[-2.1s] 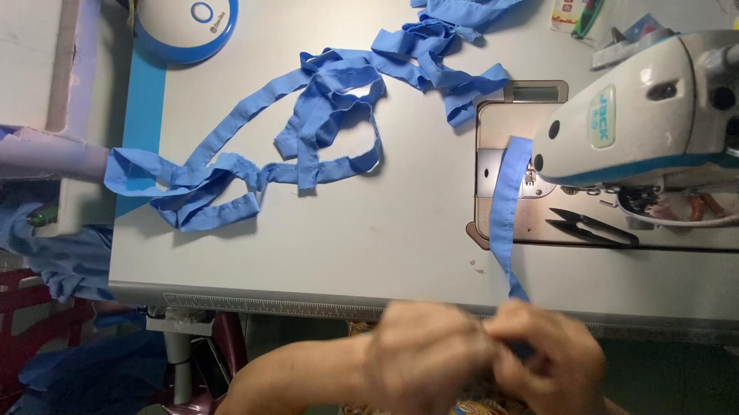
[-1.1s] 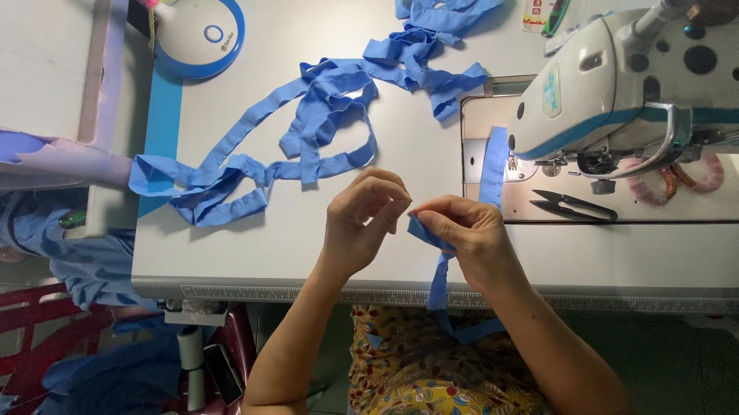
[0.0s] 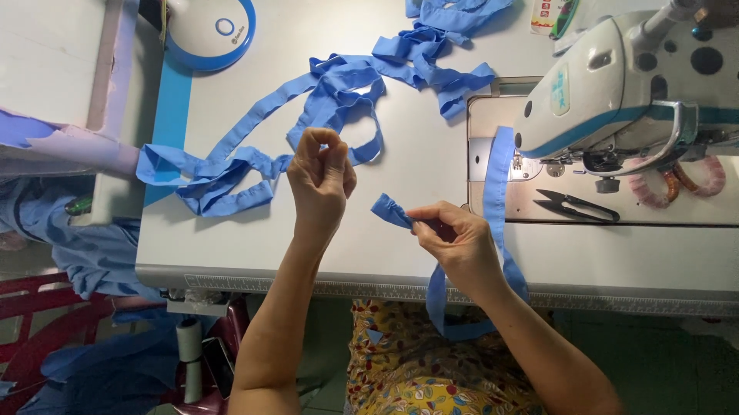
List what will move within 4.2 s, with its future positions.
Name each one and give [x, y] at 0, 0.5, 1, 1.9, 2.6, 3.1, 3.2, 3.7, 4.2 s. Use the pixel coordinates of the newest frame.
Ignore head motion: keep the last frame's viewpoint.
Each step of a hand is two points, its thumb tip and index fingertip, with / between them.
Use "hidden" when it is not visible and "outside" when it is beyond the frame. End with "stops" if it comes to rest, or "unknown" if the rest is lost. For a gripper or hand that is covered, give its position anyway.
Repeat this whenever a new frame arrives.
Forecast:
long blue fabric strip: [436, 294] [408, 285] [410, 273] [438, 222] [359, 270] [398, 279] [397, 275] [416, 271] [437, 278]
left hand: [339, 144]/[343, 150] [311, 117]/[317, 122] [288, 107]/[295, 108] [263, 107]/[269, 104] [295, 81]/[297, 87] [271, 79]/[272, 79] [268, 80]/[272, 83] [267, 86]/[269, 93] [250, 103]/[253, 102]
right hand: [416, 228]/[407, 220] [396, 220]/[387, 196] [386, 201]/[387, 192] [445, 235]/[419, 232] [330, 155]/[329, 145] [368, 195]/[358, 188] [375, 197]/[365, 191] [390, 185]/[384, 188] [403, 203]/[397, 200]

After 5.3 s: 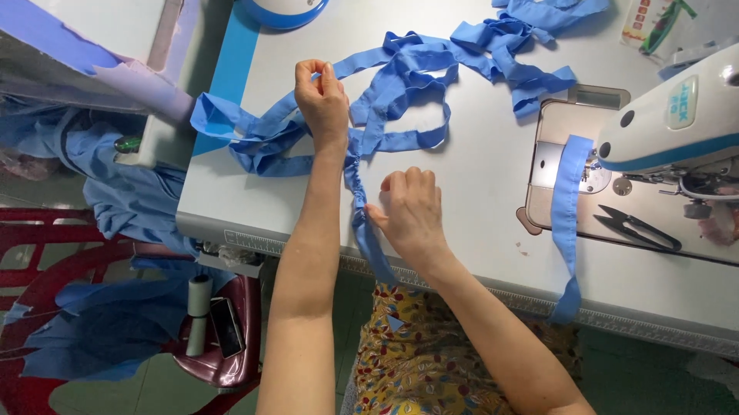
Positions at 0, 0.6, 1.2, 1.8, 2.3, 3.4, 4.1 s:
long blue fabric strip: [372, 248] [356, 245] [443, 266] [482, 273] [510, 211] [426, 258] [448, 268]
left hand: [327, 67]/[329, 69] [299, 70]/[304, 73] [299, 85]/[304, 90] [381, 97]/[385, 105] [366, 89]/[376, 95] [367, 61]/[365, 67] [351, 70]/[358, 81]
right hand: [368, 208]/[390, 190] [355, 199]/[359, 204] [422, 211]/[428, 197] [461, 198]/[455, 187] [486, 203]/[478, 199] [395, 205]/[408, 189] [420, 181]/[411, 178]

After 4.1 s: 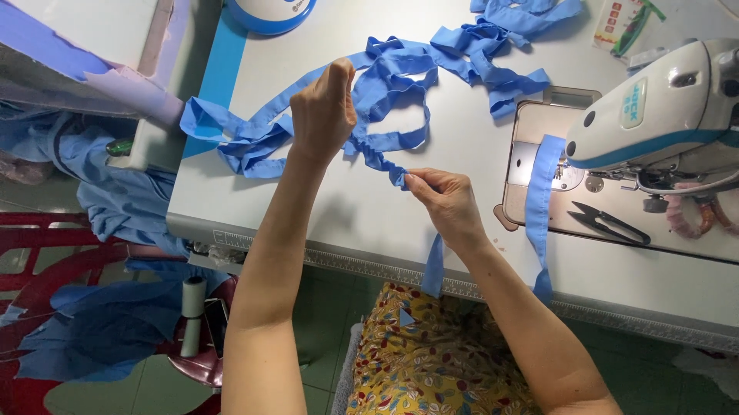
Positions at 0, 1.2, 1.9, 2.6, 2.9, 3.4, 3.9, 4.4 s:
long blue fabric strip: [434, 263] [498, 228] [469, 238] [436, 195] [446, 219] [449, 203] [454, 215] [443, 205]
left hand: [338, 72]/[345, 82] [313, 77]/[315, 81] [342, 26]/[342, 31] [317, 41]/[320, 42] [318, 36]/[319, 35] [316, 60]/[317, 59] [313, 57]/[314, 56] [305, 57]/[307, 57]
right hand: [407, 178]/[398, 176] [515, 227]/[504, 220] [363, 137]/[363, 137] [415, 190]/[412, 189] [442, 165]/[420, 164] [425, 194]/[416, 195] [460, 187]/[433, 198] [412, 201]/[409, 190]

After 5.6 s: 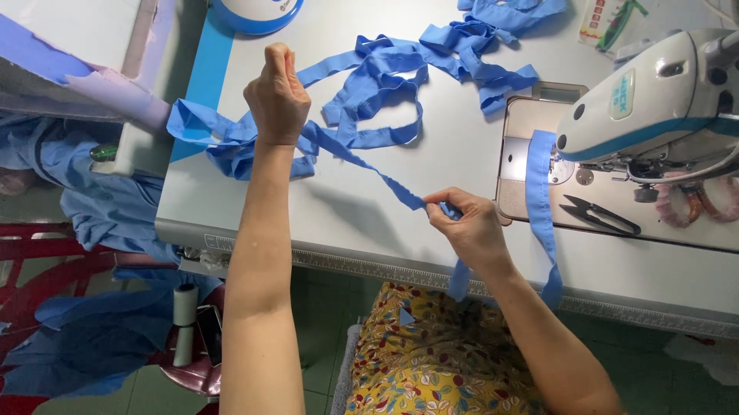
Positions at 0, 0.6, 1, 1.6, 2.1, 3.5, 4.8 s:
long blue fabric strip: [448, 210] [448, 218] [427, 218] [450, 224] [420, 213] [463, 232] [490, 211]
left hand: [288, 58]/[289, 58] [264, 56]/[266, 56] [272, 52]/[274, 52] [183, 21]/[182, 9] [179, 35]/[187, 27] [221, 45]/[226, 50] outside
right hand: [429, 207]/[421, 207] [447, 219]/[445, 211] [421, 197]/[435, 197] [437, 187]/[425, 190] [416, 216]/[419, 218] [473, 237]/[465, 226] [327, 112]/[323, 114]

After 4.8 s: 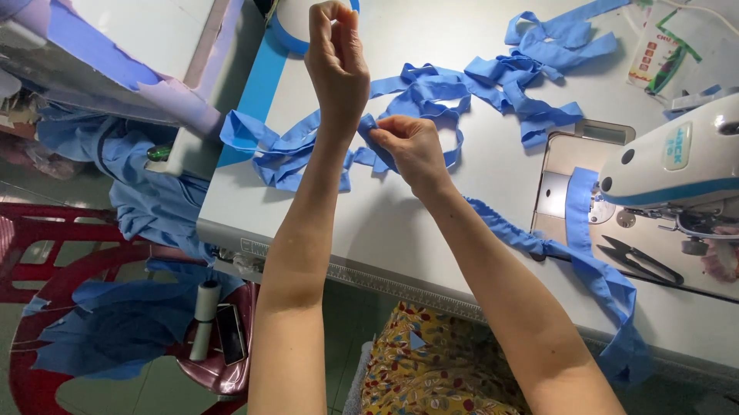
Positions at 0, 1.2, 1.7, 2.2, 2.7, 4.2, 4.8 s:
long blue fabric strip: [525, 241] [547, 251] [559, 256] [488, 208] [506, 240] [522, 251] [467, 235]
left hand: [350, 24]/[352, 18] [332, 36]/[336, 33] [287, 42]/[292, 43] [279, 55]/[284, 58] [298, 57]/[302, 63] [291, 76]/[297, 80] [362, 127]/[365, 137]
right hand: [370, 130]/[367, 132] [425, 169]/[418, 166] [454, 196]/[447, 190] [470, 202]/[466, 196] [415, 192]/[419, 193] [542, 270]/[535, 255] [459, 228]/[461, 224]

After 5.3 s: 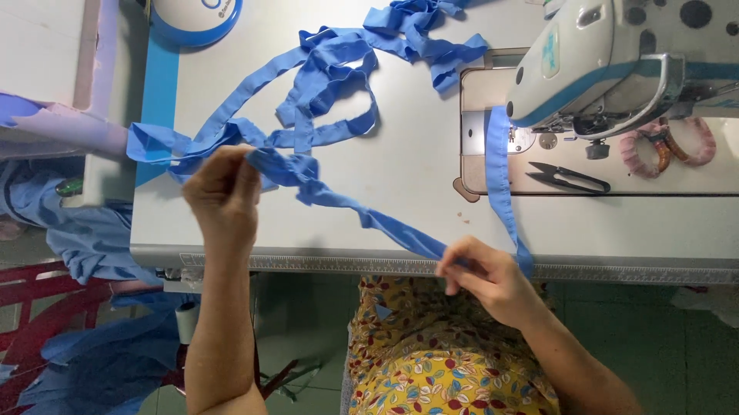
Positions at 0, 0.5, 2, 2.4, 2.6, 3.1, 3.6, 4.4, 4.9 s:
long blue fabric strip: [421, 243] [482, 221] [472, 191] [431, 191] [429, 193] [433, 171] [444, 188] [512, 175] [509, 174]
left hand: [262, 152]/[272, 159] [361, 165]/[366, 161] [316, 137]/[324, 128] [317, 137]/[325, 128] [322, 138]/[328, 131] [327, 145]/[331, 137] [319, 138]/[324, 131] [356, 79]/[363, 69] [325, 148]/[324, 145]
right hand: [450, 273]/[444, 270] [518, 255]/[525, 225] [459, 199]/[449, 195] [431, 189]/[426, 185] [432, 193]/[429, 190] [431, 179]/[423, 176] [451, 188]/[436, 192] [396, 186]/[385, 139] [376, 155]/[369, 151]

